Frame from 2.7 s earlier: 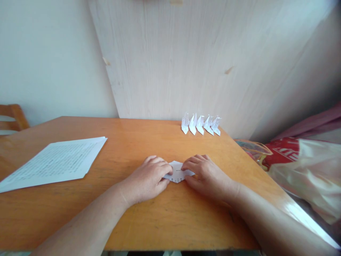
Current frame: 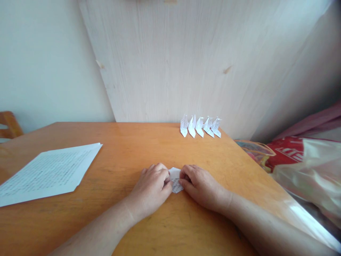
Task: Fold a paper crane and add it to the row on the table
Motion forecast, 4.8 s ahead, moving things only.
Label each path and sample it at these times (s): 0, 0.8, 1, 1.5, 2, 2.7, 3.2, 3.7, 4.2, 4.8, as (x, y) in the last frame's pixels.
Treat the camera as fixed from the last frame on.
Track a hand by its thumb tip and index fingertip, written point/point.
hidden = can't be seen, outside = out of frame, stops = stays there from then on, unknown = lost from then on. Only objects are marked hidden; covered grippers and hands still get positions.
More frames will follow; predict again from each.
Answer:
left hand: (170, 181)/(168, 187) (169, 182)/(173, 181) (170, 182)/(176, 183) (171, 182)/(177, 184) (169, 182)/(176, 183) (170, 183)/(176, 183) (167, 180)/(172, 178) (157, 181)/(161, 188) (157, 187)/(164, 188) (161, 184)/(160, 188)
right hand: (184, 180)/(183, 182) (184, 181)/(183, 183) (184, 181)/(183, 183) (188, 181)/(191, 181) (194, 183)/(195, 181) (197, 174)/(192, 172) (183, 184)/(180, 187) (181, 184)/(180, 188) (180, 183)/(179, 187) (182, 182)/(179, 184)

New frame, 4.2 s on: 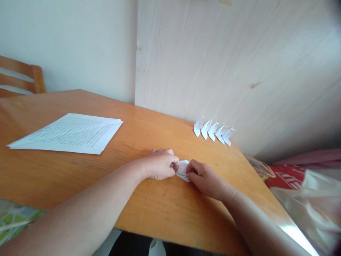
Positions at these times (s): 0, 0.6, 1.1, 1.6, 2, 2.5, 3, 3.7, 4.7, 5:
left hand: (171, 171)/(176, 174) (175, 170)/(172, 173) (177, 169)/(173, 171) (176, 171)/(172, 171) (170, 168)/(168, 167) (171, 168)/(168, 167) (171, 167)/(169, 166) (179, 168)/(176, 167) (186, 174)/(176, 169) (185, 174)/(176, 169)
right hand: (191, 174)/(190, 177) (192, 174)/(189, 175) (191, 174)/(189, 174) (186, 174)/(188, 173) (185, 174)/(189, 174) (182, 174)/(188, 174) (180, 173)/(187, 173) (188, 173)/(189, 173) (188, 176)/(196, 173) (192, 178)/(198, 175)

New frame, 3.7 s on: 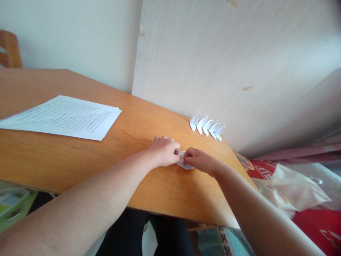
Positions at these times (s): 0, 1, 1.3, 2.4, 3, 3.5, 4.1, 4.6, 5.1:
folded white printed paper: (183, 160) (185, 159) (185, 159) (186, 159) (189, 163) (190, 164) (187, 163) (187, 160) (187, 160)
left hand: (179, 157)/(175, 157) (185, 162)/(175, 158) (184, 163)/(175, 158) (180, 161)/(175, 158) (184, 158)/(182, 163) (187, 179)/(189, 162) (179, 174)/(190, 163) (180, 164)/(187, 161) (180, 164)/(185, 161)
right hand: (186, 163)/(187, 162) (186, 165)/(193, 163) (190, 166)/(194, 164) (201, 156)/(202, 154) (199, 161)/(194, 151) (202, 157)/(200, 154) (198, 160)/(191, 156) (199, 161)/(194, 159) (196, 168)/(191, 163)

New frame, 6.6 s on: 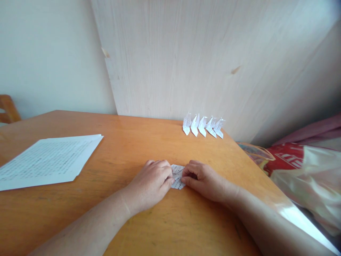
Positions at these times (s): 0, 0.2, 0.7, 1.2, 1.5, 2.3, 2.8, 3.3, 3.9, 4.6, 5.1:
left hand: (173, 178)/(171, 184) (173, 177)/(170, 183) (172, 176)/(170, 183) (170, 178)/(170, 180) (172, 179)/(176, 178) (170, 177)/(177, 178) (171, 179)/(175, 183) (171, 180)/(175, 184) (172, 180)/(175, 185) (172, 178)/(178, 182) (171, 177)/(175, 174)
right hand: (185, 180)/(187, 182) (184, 178)/(186, 182) (185, 176)/(188, 181) (185, 177)/(187, 180) (185, 177)/(187, 179) (187, 177)/(186, 179) (187, 178)/(186, 177) (188, 171)/(186, 174) (186, 176)/(194, 175) (199, 171)/(204, 172) (190, 187)/(174, 177)

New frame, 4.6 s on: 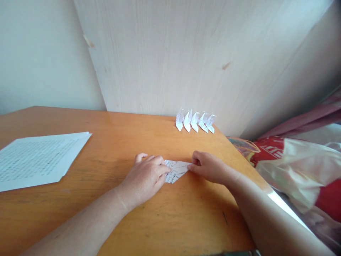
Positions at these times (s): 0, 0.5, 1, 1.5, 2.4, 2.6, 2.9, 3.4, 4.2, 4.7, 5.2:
folded white printed paper: (174, 171) (171, 172) (166, 172) (166, 172) (165, 173) (165, 172) (165, 172) (166, 172) (165, 172) (164, 173) (167, 172)
left hand: (165, 173)/(170, 176) (163, 173)/(167, 169) (156, 166)/(160, 167) (154, 173)/(156, 179) (156, 169)/(152, 180) (155, 170)/(151, 180) (157, 169)/(147, 179) (169, 171)/(152, 177) (156, 176)/(147, 179) (146, 173)/(144, 178) (163, 173)/(168, 173)
right hand: (191, 165)/(195, 166) (182, 180)/(166, 172) (177, 188)/(164, 175) (176, 187)/(165, 176) (176, 187)/(165, 173) (176, 187)/(165, 172) (176, 188)/(165, 172) (177, 187)/(164, 173) (178, 188)/(166, 173) (178, 187)/(165, 173) (178, 187)/(164, 175)

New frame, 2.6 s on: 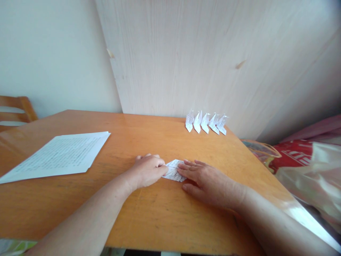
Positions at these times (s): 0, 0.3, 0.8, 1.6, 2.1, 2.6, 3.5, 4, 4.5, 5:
left hand: (165, 168)/(161, 177) (167, 167)/(158, 176) (178, 170)/(163, 174) (166, 174)/(157, 176) (156, 170)/(155, 174) (172, 171)/(178, 171) (172, 172)/(180, 173) (173, 172)/(181, 172) (173, 171)/(180, 172) (175, 181)/(181, 171)
right hand: (185, 186)/(175, 170) (185, 186)/(175, 170) (186, 185)/(173, 171) (187, 186)/(175, 171) (187, 186)/(174, 171) (187, 185)/(174, 173) (193, 180)/(186, 178) (189, 177)/(178, 166) (193, 168)/(186, 167) (191, 174)/(185, 173)

